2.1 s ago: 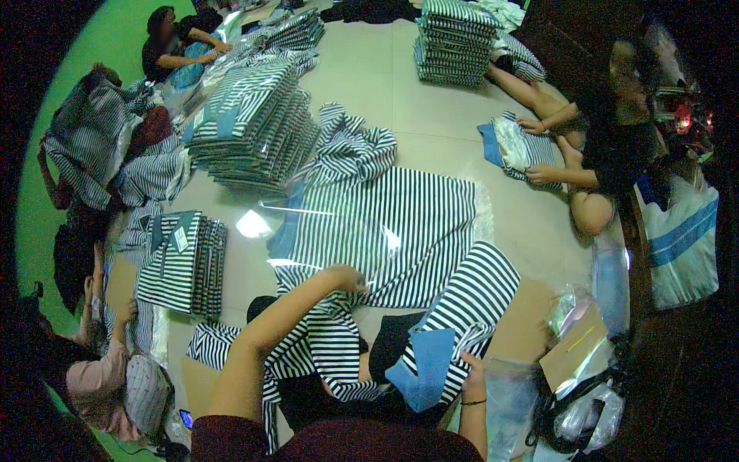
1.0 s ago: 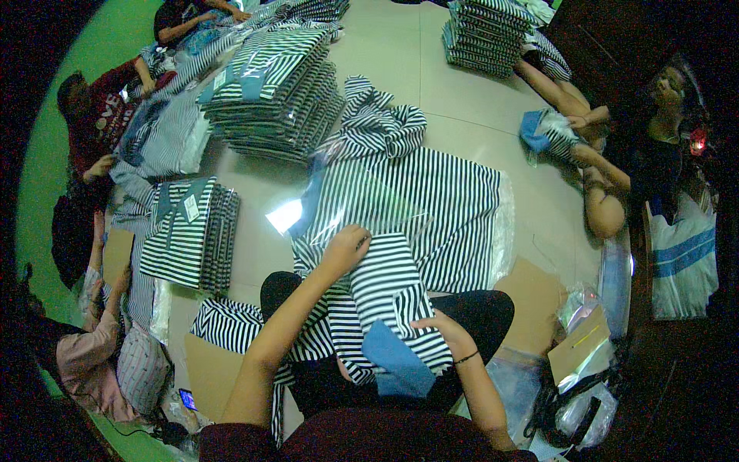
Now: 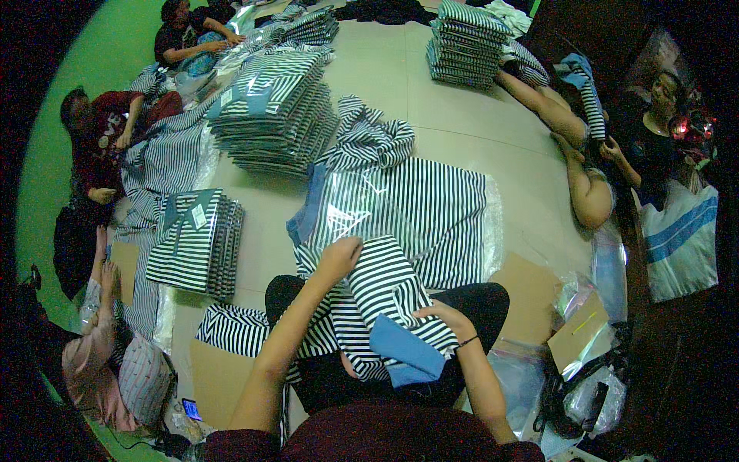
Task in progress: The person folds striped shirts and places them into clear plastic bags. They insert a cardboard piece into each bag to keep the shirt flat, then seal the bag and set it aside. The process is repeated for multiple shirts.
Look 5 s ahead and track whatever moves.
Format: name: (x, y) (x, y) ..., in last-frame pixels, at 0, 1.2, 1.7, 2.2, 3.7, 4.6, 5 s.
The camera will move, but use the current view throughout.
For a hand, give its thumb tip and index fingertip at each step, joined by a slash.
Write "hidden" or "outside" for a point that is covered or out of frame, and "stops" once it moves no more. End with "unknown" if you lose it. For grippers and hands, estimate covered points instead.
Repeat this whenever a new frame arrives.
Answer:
folded striped shirt with blue collar: (397, 307) (396, 288) (388, 266) (389, 260) (395, 245) (397, 223) (400, 215)
clear plastic bag: (369, 208) (389, 218) (382, 231) (381, 218) (378, 220) (395, 219) (396, 213)
left hand: (359, 249)/(357, 246) (350, 261)/(318, 245) (348, 262)/(361, 270) (382, 274)/(373, 249) (380, 272)/(367, 262) (371, 254)/(383, 268) (383, 252)/(393, 261)
right hand: (414, 315)/(404, 302) (414, 307)/(405, 290) (405, 275)/(401, 278) (401, 273)/(398, 266) (416, 263)/(409, 264) (402, 245)/(412, 218) (412, 236)/(411, 209)

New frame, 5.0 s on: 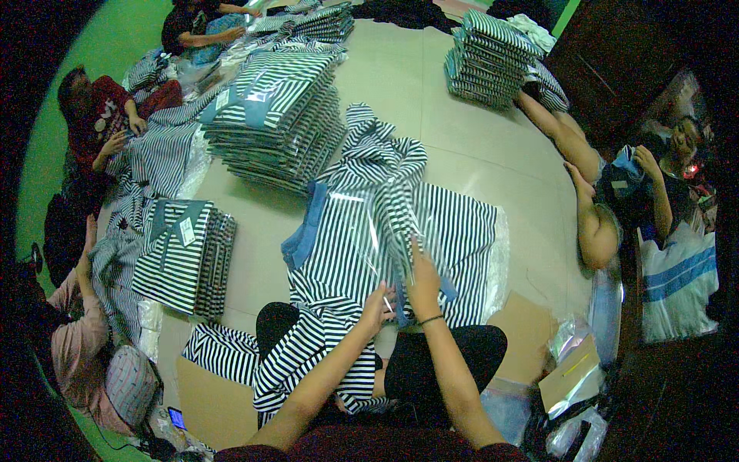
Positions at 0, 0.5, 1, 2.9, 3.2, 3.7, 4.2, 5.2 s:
folded striped shirt with blue collar: (404, 245) (408, 249) (410, 251) (403, 261) (399, 260) (390, 257) (390, 261) (389, 252)
left hand: (383, 283)/(391, 290) (386, 290)/(387, 292) (384, 286)/(382, 293) (371, 267)/(368, 265) (357, 258)/(358, 263) (364, 262)/(352, 240) (373, 235)/(359, 211) (331, 283)/(334, 288)
right hand: (414, 271)/(417, 242) (420, 268)/(414, 237) (396, 279)/(398, 253) (449, 251)/(455, 255) (446, 259)/(449, 259) (414, 257)/(426, 236) (411, 226)/(422, 206) (435, 288)/(435, 295)

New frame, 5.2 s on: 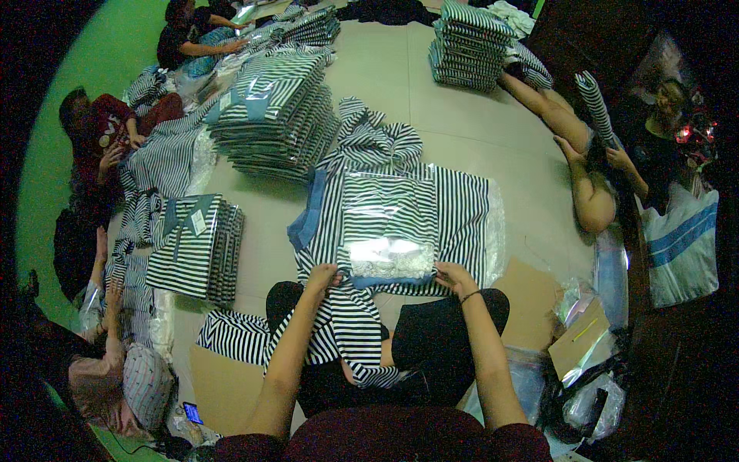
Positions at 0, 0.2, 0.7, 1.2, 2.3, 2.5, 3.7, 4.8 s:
folded striped shirt with blue collar: (389, 230) (391, 214) (419, 257) (401, 190) (402, 217) (401, 215) (398, 218) (396, 225)
clear plastic bag: (389, 225) (391, 211) (419, 254) (401, 195) (402, 217) (401, 215) (398, 218) (396, 225)
left hand: (337, 263)/(339, 269) (331, 221)/(333, 229) (289, 121)/(301, 127) (322, 213)/(324, 221) (370, 266)/(363, 270) (365, 265)/(366, 263) (345, 258)/(337, 245) (351, 255)/(350, 258)
right hand: (436, 261)/(437, 268) (447, 233)/(444, 234) (547, 160)/(535, 145) (474, 241)/(471, 241) (405, 281)/(404, 264) (415, 273)/(415, 263) (381, 270)/(376, 250) (438, 270)/(437, 276)

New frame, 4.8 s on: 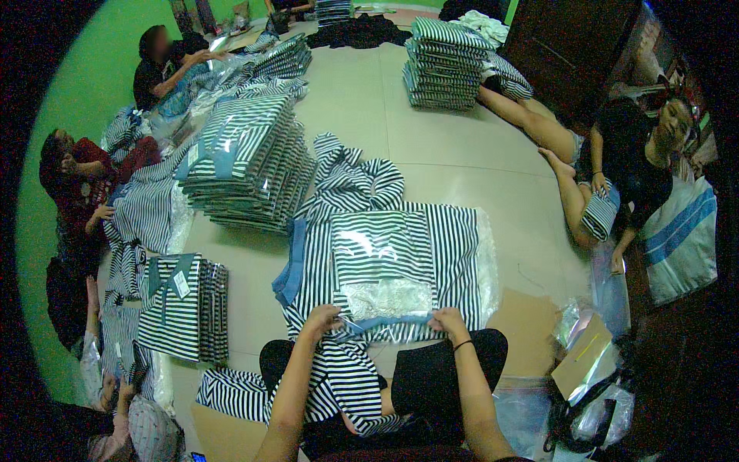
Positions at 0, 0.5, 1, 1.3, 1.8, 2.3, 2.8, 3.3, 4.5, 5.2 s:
folded striped shirt with blue collar: (383, 269) (398, 279) (397, 260) (364, 250) (362, 279) (367, 277) (364, 282) (362, 270) (379, 261) (382, 254)
clear plastic bag: (383, 269) (398, 279) (397, 260) (368, 250) (366, 279) (370, 276) (367, 282) (365, 270) (383, 261) (382, 259)
left hand: (340, 305)/(340, 307) (324, 280)/(329, 288) (299, 226)/(293, 224) (378, 160)/(363, 145) (340, 284)/(316, 257) (358, 286)/(340, 263) (316, 308)/(297, 306) (338, 285)/(322, 264) (406, 194)/(403, 193) (322, 305)/(323, 303)
right hand: (431, 309)/(431, 315) (473, 268)/(467, 273) (497, 254)/(490, 260) (447, 299)/(440, 305) (424, 283)/(427, 283) (389, 318)/(389, 292) (373, 311)/(372, 286) (371, 304)/(370, 280) (433, 303)/(434, 303) (444, 314)/(443, 312)

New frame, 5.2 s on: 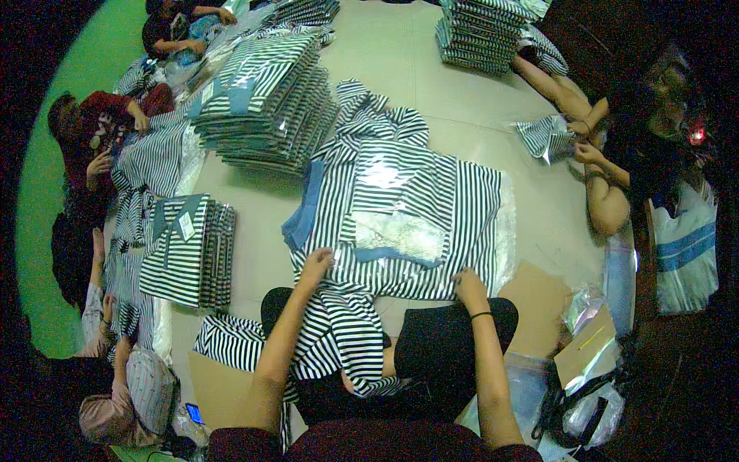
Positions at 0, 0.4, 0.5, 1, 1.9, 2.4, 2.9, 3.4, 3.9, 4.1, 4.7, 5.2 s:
left hand: (332, 254)/(333, 251) (340, 258)/(341, 260) (340, 259)/(342, 262) (338, 259)/(338, 265) (333, 257)/(337, 247) (335, 246)/(333, 244) (343, 234)/(339, 235) (344, 242)/(339, 229) (343, 243)/(339, 246) (341, 259)/(335, 259) (339, 241)/(335, 246) (345, 245)/(335, 237)
right hand: (457, 276)/(456, 274) (364, 273)/(363, 269) (347, 271)/(348, 268) (338, 269)/(341, 268) (462, 272)/(461, 268) (444, 268)/(446, 266) (444, 249)/(451, 253) (426, 250)/(430, 242) (444, 250)/(448, 255) (443, 254)/(449, 263) (447, 247)/(451, 252) (417, 238)/(418, 222)

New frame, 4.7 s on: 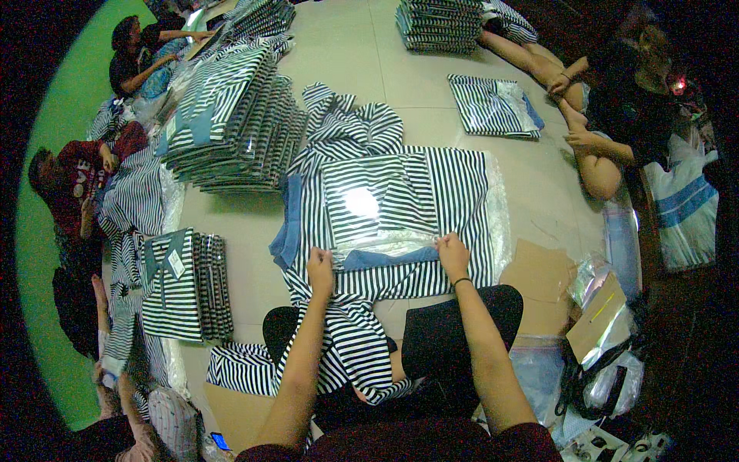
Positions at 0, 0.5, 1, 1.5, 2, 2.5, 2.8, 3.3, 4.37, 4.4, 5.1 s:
folded striped shirt with blue collar: (381, 210) (375, 209) (378, 206) (383, 201) (376, 236) (374, 239) (376, 240) (368, 265) (191, 106) stops
clear plastic bag: (381, 210) (375, 209) (378, 206) (383, 201) (376, 236) (374, 239) (376, 240) (368, 265) (191, 106) stops
left hand: (329, 252)/(326, 257) (336, 255)/(324, 248) (348, 268)/(343, 241) (304, 192)/(280, 173) (375, 246)/(369, 224) (373, 245)/(368, 223) (355, 246)/(332, 231) (330, 243)/(337, 244) (299, 308)/(293, 306) (300, 309)/(294, 306) (291, 309)/(287, 307)
right hand: (439, 239)/(445, 243) (407, 236)/(405, 219) (406, 268)/(427, 228) (449, 165)/(452, 159) (395, 244)/(396, 221) (393, 243)/(394, 220) (382, 269)/(382, 244) (410, 305)/(397, 281) (201, 133)/(185, 129) (203, 133)/(185, 129) (255, 197)/(240, 173)

